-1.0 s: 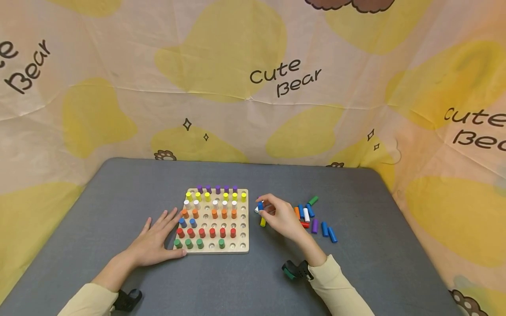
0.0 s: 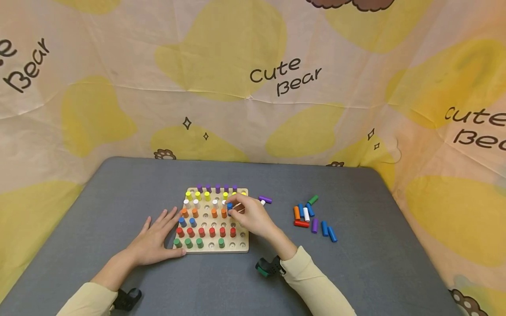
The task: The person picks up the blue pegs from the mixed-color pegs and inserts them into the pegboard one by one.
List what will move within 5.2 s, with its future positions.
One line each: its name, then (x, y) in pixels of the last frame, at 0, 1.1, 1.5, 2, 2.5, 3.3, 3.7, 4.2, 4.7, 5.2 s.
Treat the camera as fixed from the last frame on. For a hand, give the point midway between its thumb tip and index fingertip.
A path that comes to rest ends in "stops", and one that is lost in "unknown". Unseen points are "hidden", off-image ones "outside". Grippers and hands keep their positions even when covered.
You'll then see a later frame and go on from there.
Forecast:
blue peg: (230, 207) (206, 217) (204, 218) (203, 219) stops
right hand: (225, 208) (200, 218) (198, 219) (197, 219) (197, 219) (206, 212) (220, 207) (239, 204) (267, 200) (287, 200)

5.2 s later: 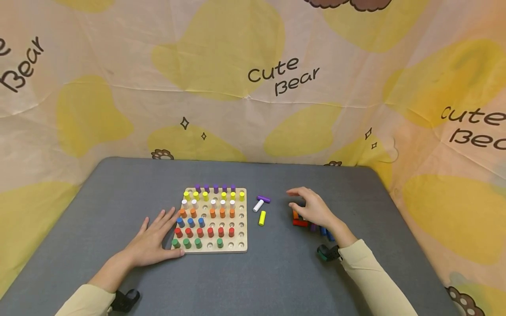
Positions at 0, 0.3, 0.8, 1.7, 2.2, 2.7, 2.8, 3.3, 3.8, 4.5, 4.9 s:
blue peg: (300, 209) (300, 209) (300, 209) (299, 207) (297, 199) (289, 199) (287, 200) (284, 199) (278, 202) (263, 201) (253, 202)
right hand: (286, 200) (292, 203) (295, 209) (295, 208) (292, 200) (284, 199) (283, 200) (279, 199) (274, 200) (258, 201) (248, 203)

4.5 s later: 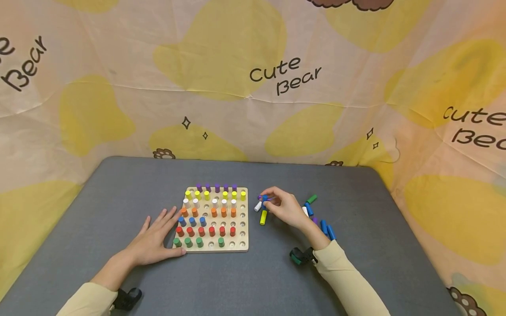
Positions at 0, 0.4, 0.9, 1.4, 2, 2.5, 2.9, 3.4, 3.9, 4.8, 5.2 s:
blue peg: (265, 200) (254, 202) (239, 205) (225, 212) (217, 216) (215, 217) (213, 218) stops
right hand: (259, 200) (250, 202) (234, 205) (220, 212) (212, 216) (209, 218) (208, 219) (207, 219) (207, 220) (209, 217) (213, 216)

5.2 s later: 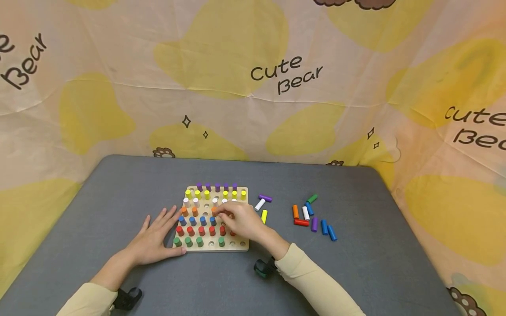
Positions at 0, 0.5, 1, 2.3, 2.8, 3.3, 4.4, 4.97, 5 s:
blue peg: (310, 209) (310, 209) (310, 209) (310, 209) (309, 207) (310, 207) (308, 205) (300, 199) (298, 199)
right hand: (213, 215) (230, 209) (261, 203) (306, 205) (306, 208) (304, 209) (303, 206) (295, 201) (294, 200)

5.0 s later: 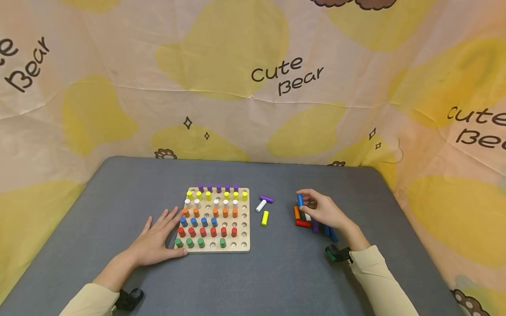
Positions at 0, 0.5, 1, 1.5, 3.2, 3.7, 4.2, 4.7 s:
blue peg: (300, 200) (295, 200) (290, 201) (281, 203) (238, 214) (231, 218) (227, 219) (225, 220)
right hand: (296, 201) (290, 201) (285, 202) (276, 202) (234, 213) (227, 217) (221, 220) (220, 220)

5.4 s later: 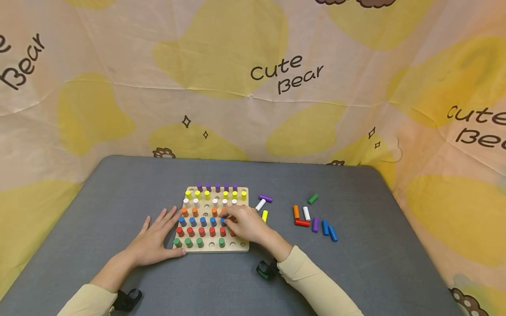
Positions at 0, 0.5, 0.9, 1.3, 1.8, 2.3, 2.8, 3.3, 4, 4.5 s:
right hand: (219, 220) (225, 216) (240, 214) (260, 213) (285, 211) (308, 212) (319, 220) (320, 226) (320, 228) (321, 222)

